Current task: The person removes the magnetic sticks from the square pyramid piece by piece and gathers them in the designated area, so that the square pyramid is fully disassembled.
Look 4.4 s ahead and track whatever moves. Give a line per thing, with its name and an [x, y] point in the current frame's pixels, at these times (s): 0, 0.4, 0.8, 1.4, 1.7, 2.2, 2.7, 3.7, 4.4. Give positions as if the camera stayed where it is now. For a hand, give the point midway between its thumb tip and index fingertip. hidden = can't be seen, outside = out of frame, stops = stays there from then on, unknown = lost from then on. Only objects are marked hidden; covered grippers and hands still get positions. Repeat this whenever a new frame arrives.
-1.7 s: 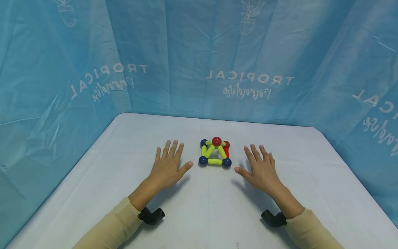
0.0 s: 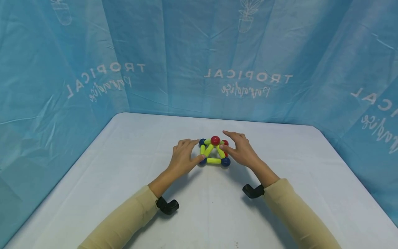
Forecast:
left hand: [198, 148] [201, 148] [204, 148] [205, 149] [205, 149] [206, 150] [206, 150] [201, 155] [205, 164]
right hand: [217, 139] [212, 138] [210, 139] [209, 139] [209, 139] [209, 140] [210, 140] [210, 141] [212, 145]

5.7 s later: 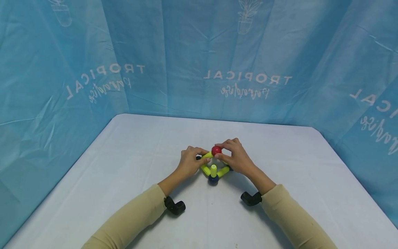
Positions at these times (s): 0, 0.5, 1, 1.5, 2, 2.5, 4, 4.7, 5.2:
magnetic stick-and-ball pyramid frame: [215, 167] [216, 167] [216, 167] [215, 164] [218, 167] [218, 168] [215, 173] [212, 172] [198, 170]
red magnetic ball: [216, 150] [217, 152] [220, 148] [223, 144] [223, 140] [222, 141] [217, 145] [231, 144] [234, 156]
yellow-green magnetic stick: hidden hidden [213, 151] [216, 148] [216, 148] [214, 149] [210, 154] [200, 151] [187, 149]
yellow-green magnetic stick: [208, 156] [207, 158] [206, 157] [200, 157] [203, 165] [176, 169] stops
left hand: [206, 156] [206, 160] [204, 158] [197, 158] [200, 166] [196, 158] [208, 154] [198, 153] [186, 150]
right hand: [210, 151] [209, 153] [212, 149] [217, 143] [218, 138] [216, 140] [212, 145] [225, 143] [228, 156]

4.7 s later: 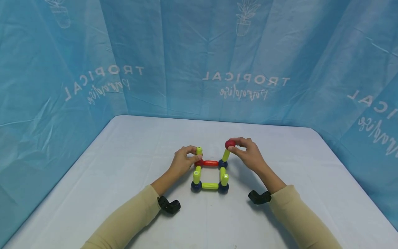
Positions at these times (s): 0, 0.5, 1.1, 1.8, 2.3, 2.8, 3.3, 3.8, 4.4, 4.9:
magnetic stick-and-ball pyramid frame: [211, 174] [197, 171] [194, 168] [193, 169] [194, 170] [192, 170] [190, 171] stops
red magnetic ball: [230, 145] [233, 157] [230, 161] [230, 162] [230, 162] [228, 163] [226, 163] [235, 162] [231, 150] [227, 140]
yellow-green magnetic stick: [199, 152] [186, 150] [183, 146] [179, 148] stops
left hand: [197, 154] [185, 151] [181, 147] [191, 133] [215, 145] [212, 159] [210, 161] stops
right hand: [224, 144] [227, 157] [225, 162] [224, 162] [224, 162] [223, 162] [219, 162] [228, 162] [226, 150] [222, 140]

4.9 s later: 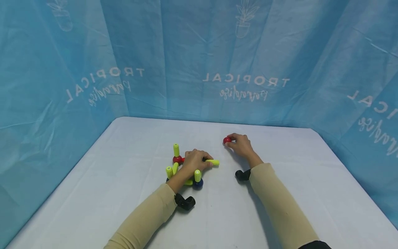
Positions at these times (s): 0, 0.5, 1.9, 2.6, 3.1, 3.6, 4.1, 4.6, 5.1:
magnetic stick-and-ball pyramid frame: [188, 172] [187, 172] [193, 172] [207, 176] [227, 183] stops
yellow-green magnetic stick: [176, 150] [176, 150] [183, 149] [193, 154] [213, 159] [206, 165] [205, 167] [205, 167] [202, 165]
left hand: [208, 161] [209, 161] [180, 146] [192, 154] [211, 159] [202, 164] [202, 166] [203, 167] [199, 164]
right hand: [222, 141] [223, 139] [194, 158] [206, 165] [225, 172] [227, 172] [215, 167] [211, 169] [211, 169]

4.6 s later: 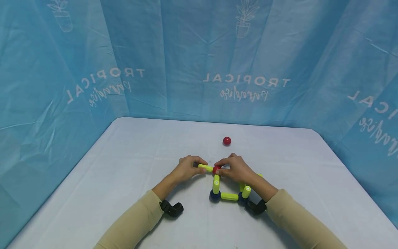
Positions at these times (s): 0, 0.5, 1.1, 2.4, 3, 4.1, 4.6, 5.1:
yellow-green magnetic stick: [205, 167] [202, 165] [191, 144] [195, 140] stops
yellow-green magnetic stick: [216, 187] [216, 187] [216, 187] [216, 187] [212, 171] [215, 167] [216, 166] [209, 166]
left hand: [203, 167] [199, 165] [188, 143] [189, 138] [182, 143] [199, 161] [213, 163] [207, 163]
right hand: [211, 169] [212, 169] [212, 169] [212, 173] [223, 172] [223, 175] [218, 177] [219, 177]

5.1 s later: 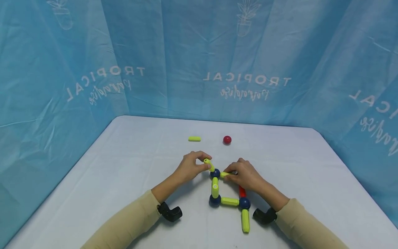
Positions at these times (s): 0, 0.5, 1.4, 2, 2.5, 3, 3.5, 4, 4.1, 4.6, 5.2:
yellow-green magnetic stick: [209, 165] [206, 172] [205, 171] [195, 163] [194, 143] stops
left hand: [207, 162] [202, 171] [203, 171] [194, 163] [190, 143] [192, 140] [192, 139] [183, 142] [183, 144] [190, 156] [211, 165]
right hand: [219, 176] [222, 175] [211, 173] [211, 174] [211, 174] [211, 174] [211, 179] [217, 177] [219, 177] [220, 176] [217, 178]

